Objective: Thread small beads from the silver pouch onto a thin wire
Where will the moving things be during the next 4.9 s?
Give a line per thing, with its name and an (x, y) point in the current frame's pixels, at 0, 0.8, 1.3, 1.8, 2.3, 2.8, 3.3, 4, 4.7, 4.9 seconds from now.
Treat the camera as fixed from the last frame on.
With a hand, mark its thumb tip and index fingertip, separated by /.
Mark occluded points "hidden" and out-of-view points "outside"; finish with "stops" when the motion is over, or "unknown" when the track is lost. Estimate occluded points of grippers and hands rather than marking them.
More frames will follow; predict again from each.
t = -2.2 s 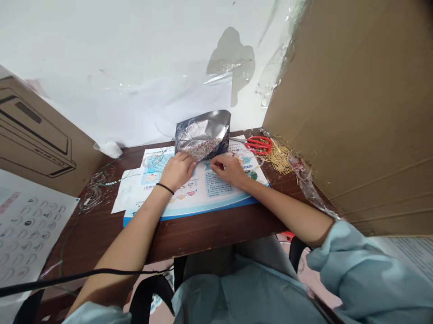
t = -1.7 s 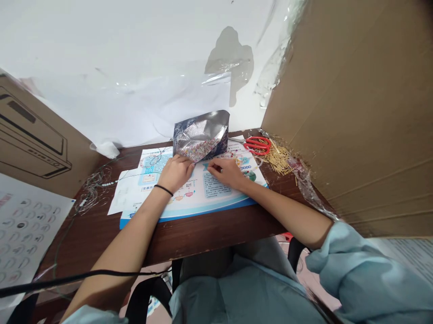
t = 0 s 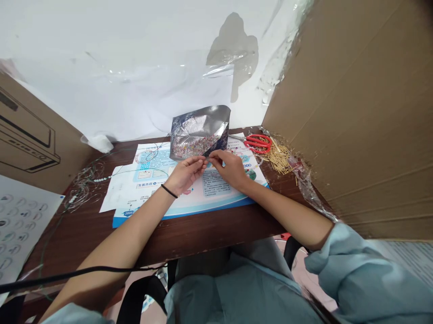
left hand: (205, 162)/(204, 159) (207, 159)/(206, 162) (207, 159)/(206, 162) (208, 159)/(206, 163) (209, 159)/(207, 164) (208, 158)/(204, 167) (169, 140)/(171, 149) (157, 139)/(161, 141) (203, 160)/(204, 167) (205, 163)/(207, 166)
right hand: (211, 159)/(208, 160) (211, 161)/(209, 165) (211, 161)/(209, 166) (210, 162)/(209, 166) (209, 162)/(207, 165) (208, 164)/(206, 165) (209, 166)/(208, 167) (210, 173)/(208, 175) (212, 155)/(208, 153) (203, 163)/(203, 160)

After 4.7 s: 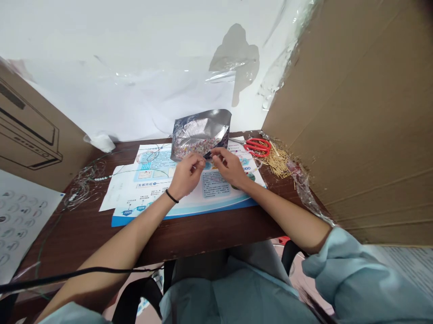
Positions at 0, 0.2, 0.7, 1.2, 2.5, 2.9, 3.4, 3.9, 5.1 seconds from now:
left hand: (203, 162)/(204, 169) (205, 166)/(207, 168) (201, 162)/(202, 165) (192, 163)/(191, 167) (207, 160)/(205, 163) (207, 163)/(206, 162) stops
right hand: (212, 158)/(208, 156) (204, 165)/(203, 162) (208, 167)/(207, 169) (209, 169)/(208, 172) (210, 163)/(205, 165) stops

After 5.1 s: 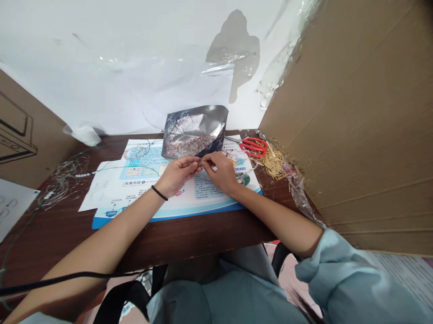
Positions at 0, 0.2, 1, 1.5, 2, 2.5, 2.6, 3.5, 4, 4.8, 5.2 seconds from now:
left hand: (202, 164)/(199, 161) (203, 164)/(199, 160) (202, 162)/(200, 161) (203, 161)/(201, 163) (203, 161)/(199, 169) (168, 143)/(168, 149) (165, 141)/(165, 149) (195, 162)/(197, 166) (195, 163)/(195, 169) (196, 164)/(194, 170) (185, 155)/(187, 158)
right hand: (203, 162)/(201, 165) (203, 162)/(201, 164) (203, 162)/(201, 165) (202, 163)/(199, 165) (201, 165)/(199, 166) (204, 163)/(205, 166) (203, 166)/(204, 169) (203, 162)/(208, 169) (198, 169)/(197, 171) (197, 166)/(197, 163) (206, 162)/(204, 165)

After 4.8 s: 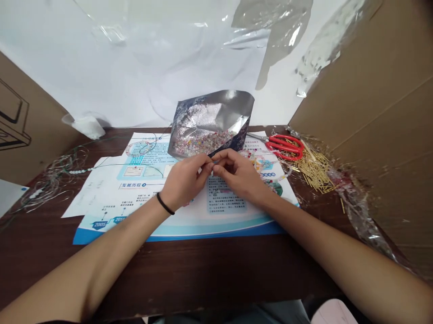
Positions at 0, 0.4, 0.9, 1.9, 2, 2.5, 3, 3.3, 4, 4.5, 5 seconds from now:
thin beading wire: (213, 164) (220, 160) (218, 166) (219, 156) (219, 157) stops
left hand: (210, 165)/(208, 172) (197, 152)/(199, 156) (200, 162)/(201, 161) (217, 158)/(212, 158) (217, 158)/(213, 158) (218, 161)/(214, 157) (219, 161)/(215, 157) (220, 163)/(214, 159) stops
right hand: (212, 167)/(212, 163) (224, 162)/(220, 166) (222, 167)/(217, 170) (223, 160)/(216, 157) (224, 159)/(217, 152) (226, 157)/(219, 159) (226, 156)/(220, 160) stops

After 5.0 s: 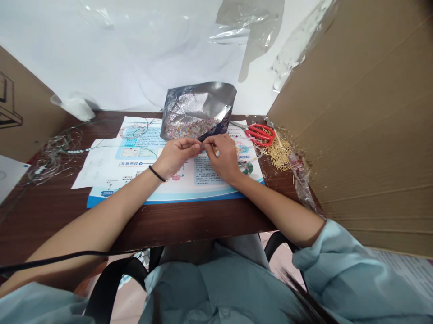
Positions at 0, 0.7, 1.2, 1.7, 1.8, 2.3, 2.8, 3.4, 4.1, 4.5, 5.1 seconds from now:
left hand: (203, 146)/(199, 146) (204, 143)/(200, 147) (199, 141)/(194, 148) (181, 125)/(174, 134) (181, 125)/(174, 135) (175, 122)/(170, 130) (182, 130)/(182, 133) (195, 145)/(195, 149) (188, 143)/(188, 145) (192, 147)/(192, 144) (183, 137)/(186, 124)
right hand: (207, 143)/(203, 147) (202, 147)/(197, 147) (201, 146)/(198, 147) (204, 148)/(202, 151) (202, 150)/(202, 153) (201, 161)/(199, 163) (206, 161)/(204, 162) (209, 138)/(202, 136) (202, 150)/(200, 156) stops

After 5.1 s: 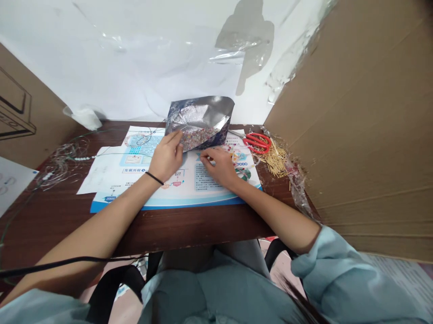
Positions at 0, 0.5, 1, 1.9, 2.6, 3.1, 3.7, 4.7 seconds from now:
left hand: (185, 145)/(188, 134) (201, 152)/(202, 151) (200, 152)/(198, 152) (199, 154)/(198, 151) (199, 149)/(200, 152) (201, 151)/(202, 153) stops

